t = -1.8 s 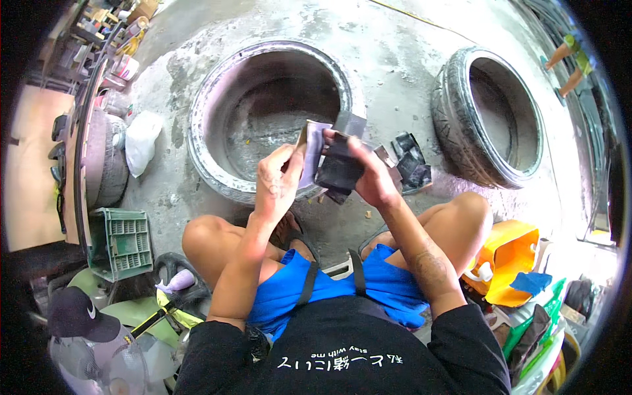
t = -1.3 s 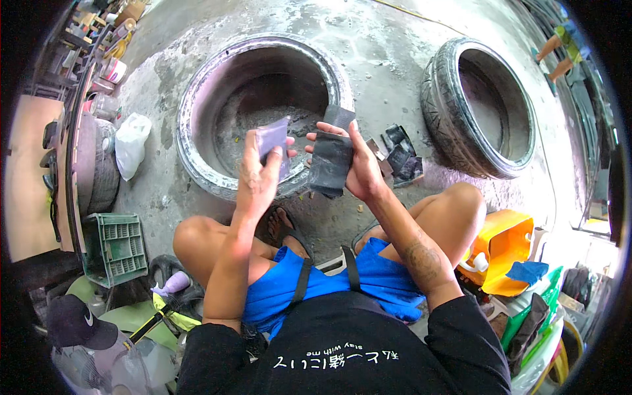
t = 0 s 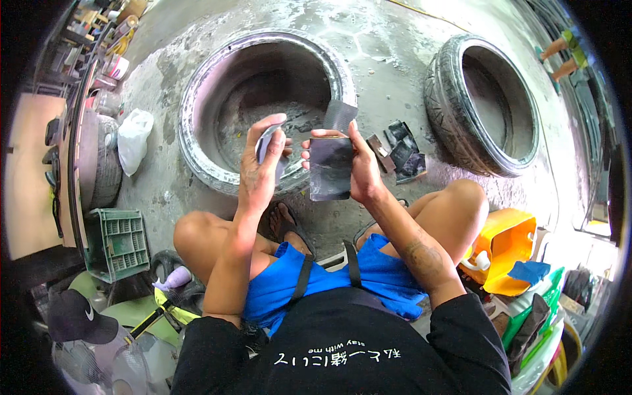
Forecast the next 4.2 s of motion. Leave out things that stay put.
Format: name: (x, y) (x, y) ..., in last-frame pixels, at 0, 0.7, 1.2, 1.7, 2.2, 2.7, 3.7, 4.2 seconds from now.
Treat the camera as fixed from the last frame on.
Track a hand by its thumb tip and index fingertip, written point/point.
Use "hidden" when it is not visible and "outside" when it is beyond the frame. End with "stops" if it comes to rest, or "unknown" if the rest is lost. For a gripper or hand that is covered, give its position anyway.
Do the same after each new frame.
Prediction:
gray sandpaper sheet with gold backing: (269, 146) (280, 148) (278, 147) (288, 160) (282, 150) (145, 183) (292, 170) (300, 123)
dark sandpaper sheet with gold backing: (331, 168) (319, 160) (324, 162) (326, 193) (315, 181) (354, 128) (387, 221) (468, 131)
left hand: (279, 133)/(269, 111) (305, 153)/(294, 132) (302, 162)/(296, 137) (298, 181)/(305, 142) (295, 172)/(297, 133) (153, 187)/(149, 169) (290, 166)/(289, 151) (298, 118)/(291, 116)
right hand: (355, 120)/(314, 133) (317, 179)/(313, 135) (333, 139)/(314, 138) (329, 135)/(327, 151) (338, 128)/(318, 155) (364, 129)/(359, 120) (395, 219)/(408, 195) (480, 137)/(488, 107)

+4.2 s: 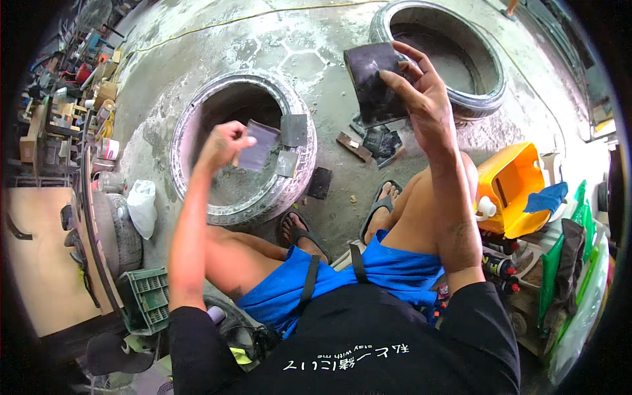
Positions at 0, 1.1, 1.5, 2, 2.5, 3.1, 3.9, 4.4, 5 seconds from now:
gray sandpaper sheet with gold backing: (258, 145) (245, 158) (240, 164) (305, 153) (296, 161) (254, 171) (310, 210) (335, 202) (350, 169)
dark sandpaper sheet with gold backing: (376, 83) (315, 122) hidden hidden hidden hidden hidden hidden hidden
white tub of colored sponges: hidden (467, 198) (467, 198) (460, 200) (477, 239) (479, 245) stops
left hand: (254, 142)/(249, 143) (282, 160)/(293, 141) (242, 159)/(225, 159) (306, 148)/(299, 139) (301, 155)/(298, 153) (255, 163)/(249, 164) (314, 199)/(309, 203) (335, 198)/(330, 199) (354, 166)/(345, 161)
right hand: (386, 81)/(389, 52) (331, 119)/(330, 86) (384, 142)/(397, 107) (473, 208)/(483, 196) (491, 251)/(500, 240) (494, 213)/(502, 205) (506, 169)/(504, 167) (495, 172)/(492, 172) (495, 136)/(496, 124)

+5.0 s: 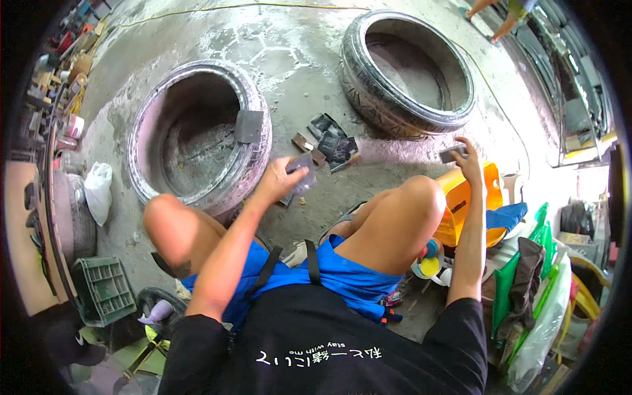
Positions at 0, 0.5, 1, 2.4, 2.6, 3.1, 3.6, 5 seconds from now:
gray sandpaper sheet with gold backing: (301, 172) (287, 152) (291, 147) (295, 139) (296, 134) (275, 127) (266, 128) (269, 130)
small sanding block: (452, 154) (359, 137) (308, 138) (303, 138) (310, 136) (294, 130) hidden hidden
left hand: (305, 169)/(297, 163) (291, 154)/(284, 125) (292, 147)/(285, 121) (295, 148)/(290, 116) (291, 142)/(281, 108) (258, 110)/(275, 103) (250, 113)/(267, 111) (279, 137)/(274, 119)
right hand: (456, 152)/(459, 141) (364, 128)/(360, 121) (305, 139)/(307, 138) (308, 109)/(296, 132) (313, 114)/(304, 125) (294, 119)/(290, 114) (279, 127)/(292, 114) (380, 262)/(413, 233)

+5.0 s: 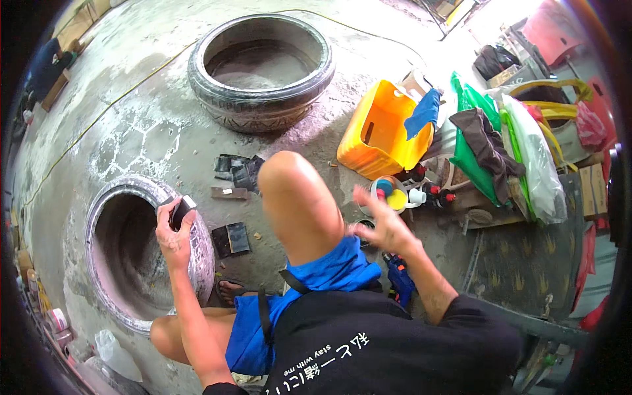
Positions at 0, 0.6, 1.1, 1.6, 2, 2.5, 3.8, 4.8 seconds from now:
gray sandpaper sheet with gold backing: (182, 212) (193, 233) (210, 249) hidden hidden hidden (279, 156) (270, 184)
left hand: (192, 211)/(179, 201) (200, 239)/(192, 219) (218, 252)/(209, 237) (300, 142)/(297, 110) (331, 157)/(337, 131) (291, 120)/(290, 89) (272, 150)/(281, 151) (259, 183)/(259, 179)
right hand: (343, 238)/(351, 194) (346, 133)/(362, 129) (347, 141)/(356, 146) (356, 142)/(354, 141) (347, 131)/(343, 133) (367, 141)/(364, 145) (284, 138)/(282, 152) (376, 155)/(374, 153)

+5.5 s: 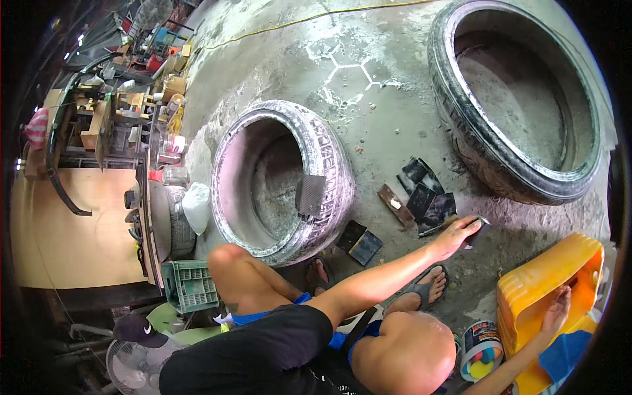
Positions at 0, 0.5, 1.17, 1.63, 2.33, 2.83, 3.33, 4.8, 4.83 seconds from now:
gray sandpaper sheet with gold backing: (474, 230) (467, 227) (428, 221) (460, 233) (473, 243) (487, 239) (431, 207) (381, 265) (379, 264)
small dark gray sandpaper piece: (311, 195) (311, 195) (311, 195) (311, 195) (311, 195) (311, 195) (311, 195) (303, 191) (298, 197)
left hand: (483, 223)/(488, 221) (467, 210)/(476, 216) (425, 207)/(434, 209) (462, 219)/(473, 220) (472, 227)/(481, 230) (489, 221)/(498, 226) (433, 207)/(429, 200) (386, 271)/(384, 257) (384, 271)/(383, 258)
right hand: (568, 294)/(568, 284) (493, 246)/(489, 243) (533, 266)/(532, 265) (569, 283)/(564, 277) (560, 269)/(553, 267) (584, 280)/(579, 270) (498, 193)/(501, 184) (330, 186)/(336, 175) (328, 190)/(332, 179)

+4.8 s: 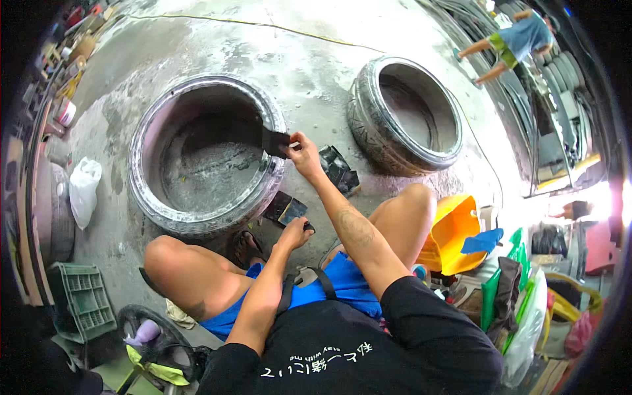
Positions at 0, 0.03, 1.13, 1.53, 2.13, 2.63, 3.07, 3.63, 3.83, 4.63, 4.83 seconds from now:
gray sandpaper sheet with gold backing: (307, 228) (306, 227) (262, 204) (243, 181) (255, 170) (261, 166) (245, 172) (260, 166) stops
small dark gray sandpaper piece: (275, 142) (273, 145) (282, 166) (275, 161) (276, 157) (277, 157) (277, 158) (274, 158) hidden hidden hidden
left hand: (314, 231)/(308, 221) (313, 231)/(307, 222) (269, 207)/(261, 194) (253, 180)/(243, 172) (264, 166)/(255, 158) (268, 165)/(262, 157) (253, 167)/(246, 163) (269, 166)/(262, 159) stops
right hand: (286, 146)/(291, 139) (286, 149)/(290, 141) (285, 144)/(286, 156) (279, 145)/(273, 141) (284, 147)/(272, 150) (283, 147)/(270, 151) (277, 147)/(271, 151) stops

